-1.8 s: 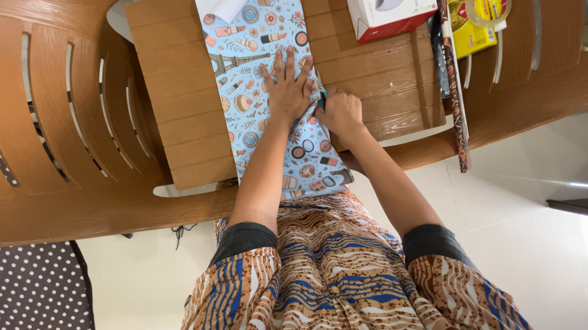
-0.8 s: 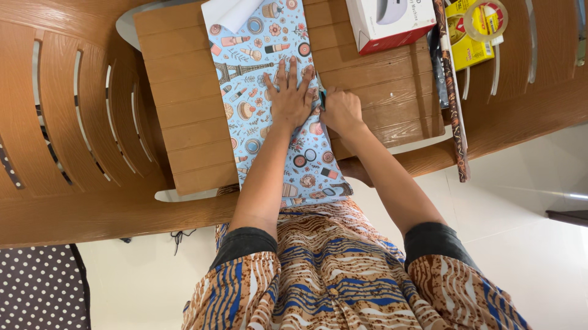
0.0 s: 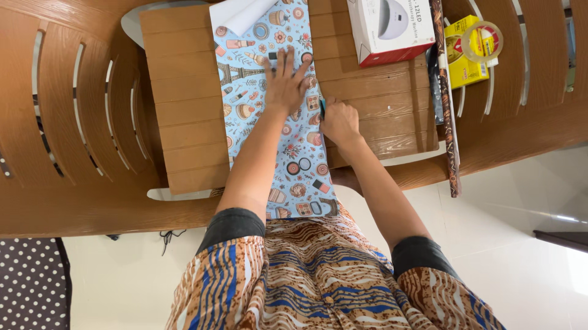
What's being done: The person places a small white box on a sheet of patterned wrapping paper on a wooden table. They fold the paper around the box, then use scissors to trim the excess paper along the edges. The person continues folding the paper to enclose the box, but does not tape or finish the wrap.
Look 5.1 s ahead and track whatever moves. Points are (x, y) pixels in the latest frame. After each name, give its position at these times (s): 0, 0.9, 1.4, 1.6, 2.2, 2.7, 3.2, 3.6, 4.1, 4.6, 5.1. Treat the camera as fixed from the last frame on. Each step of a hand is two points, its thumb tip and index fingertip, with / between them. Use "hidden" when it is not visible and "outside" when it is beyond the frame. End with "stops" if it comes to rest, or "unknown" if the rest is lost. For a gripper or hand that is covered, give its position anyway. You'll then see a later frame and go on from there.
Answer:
light blue patterned wrapping paper: (273, 105) (273, 108) (273, 108) (273, 109) (274, 108) (272, 108) (273, 107) (273, 106) (278, 105) (291, 110) (298, 109)
small teal-handled scissors: (322, 105) (322, 96) (323, 90) (322, 90) (321, 85) (318, 81) (318, 77) (320, 75) (371, 110) (386, 147) (386, 147)
left hand: (308, 79)/(308, 56) (309, 80)/(309, 60) (310, 79)/(309, 59) (309, 79)/(309, 59) (309, 80)/(310, 57) (308, 79)/(310, 58) (307, 79)/(309, 58) (307, 80)/(304, 57) (309, 81)/(306, 62) (261, 134)/(280, 123) (268, 170)/(275, 158)
right hand: (320, 115)/(331, 107) (328, 112)/(330, 102) (324, 108)/(331, 98) (325, 105)/(332, 95) (315, 96)/(329, 87) (316, 90)/(328, 83) (314, 85)/(328, 78) (316, 85)/(330, 79) (374, 118)/(377, 113) (355, 179)/(343, 163) (350, 173)/(351, 158)

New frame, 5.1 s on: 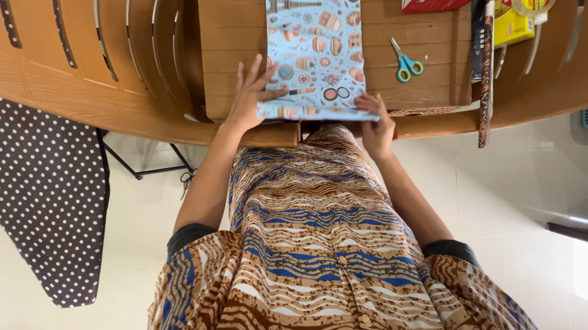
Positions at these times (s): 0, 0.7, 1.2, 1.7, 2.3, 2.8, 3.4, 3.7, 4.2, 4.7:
light blue patterned wrapping paper: (314, 41) (312, 46) (312, 45) (308, 46) (307, 52) (305, 54) (298, 54) (303, 53) (294, 58) (290, 56)
small teal-handled scissors: (404, 61) (404, 61) (404, 61) (404, 61) (404, 61) (404, 61) (404, 61) (404, 61) (390, 67) (388, 68)
left hand: (277, 106)/(285, 92) (278, 124)/(283, 104) (283, 104)/(281, 100) (269, 103)/(261, 81) (269, 101)/(265, 87) (310, 89)/(308, 78) (315, 115)/(303, 102) (322, 97)/(310, 101) (346, 92)/(326, 70) (335, 77)/(324, 78)
right hand: (359, 117)/(361, 99) (354, 118)/(354, 106) (359, 95)/(355, 95) (346, 88)/(366, 73) (329, 127)/(325, 99) (322, 112)/(323, 93) (341, 110)/(348, 83) (365, 97)/(363, 93) (391, 82)/(395, 77) (382, 86)/(393, 72)

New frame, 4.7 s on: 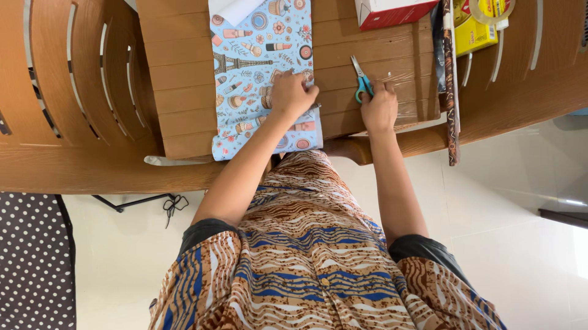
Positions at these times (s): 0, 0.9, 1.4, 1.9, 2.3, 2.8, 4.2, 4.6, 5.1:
light blue patterned wrapping paper: (265, 72) (266, 69) (266, 69) (264, 70) (260, 69) (257, 70) (251, 54) (247, 56) (241, 54)
small teal-handled scissors: (363, 82) (336, 88) (323, 63) (319, 56) (331, 69) (356, 74) stops
left hand: (313, 89)/(302, 90) (310, 76)/(303, 83) (315, 83)/(306, 88) (283, 59)/(283, 43) (275, 66)/(274, 39) (270, 63)/(268, 37) outside outside outside
right hand: (363, 93)/(372, 78) (335, 106)/(349, 89) (319, 83)/(338, 66) (316, 77)/(335, 63) (333, 87)/(349, 73) (279, 52)/(279, 32) (271, 46)/(269, 24) stops

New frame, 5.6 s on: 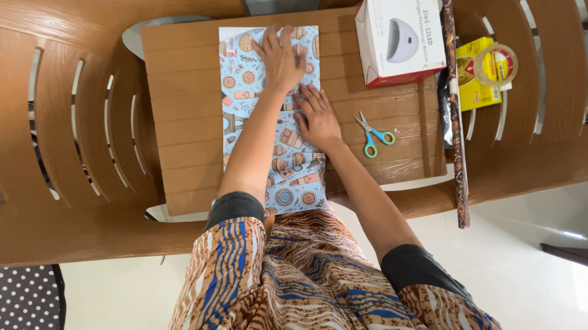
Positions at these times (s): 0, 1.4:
light blue patterned wrapping paper: (272, 120) (268, 135)
small teal-handled scissors: (372, 135) (360, 143)
left hand: (302, 58)/(294, 32) (289, 103)/(274, 80)
right hand: (298, 115)/(296, 96) (360, 151)/(362, 140)

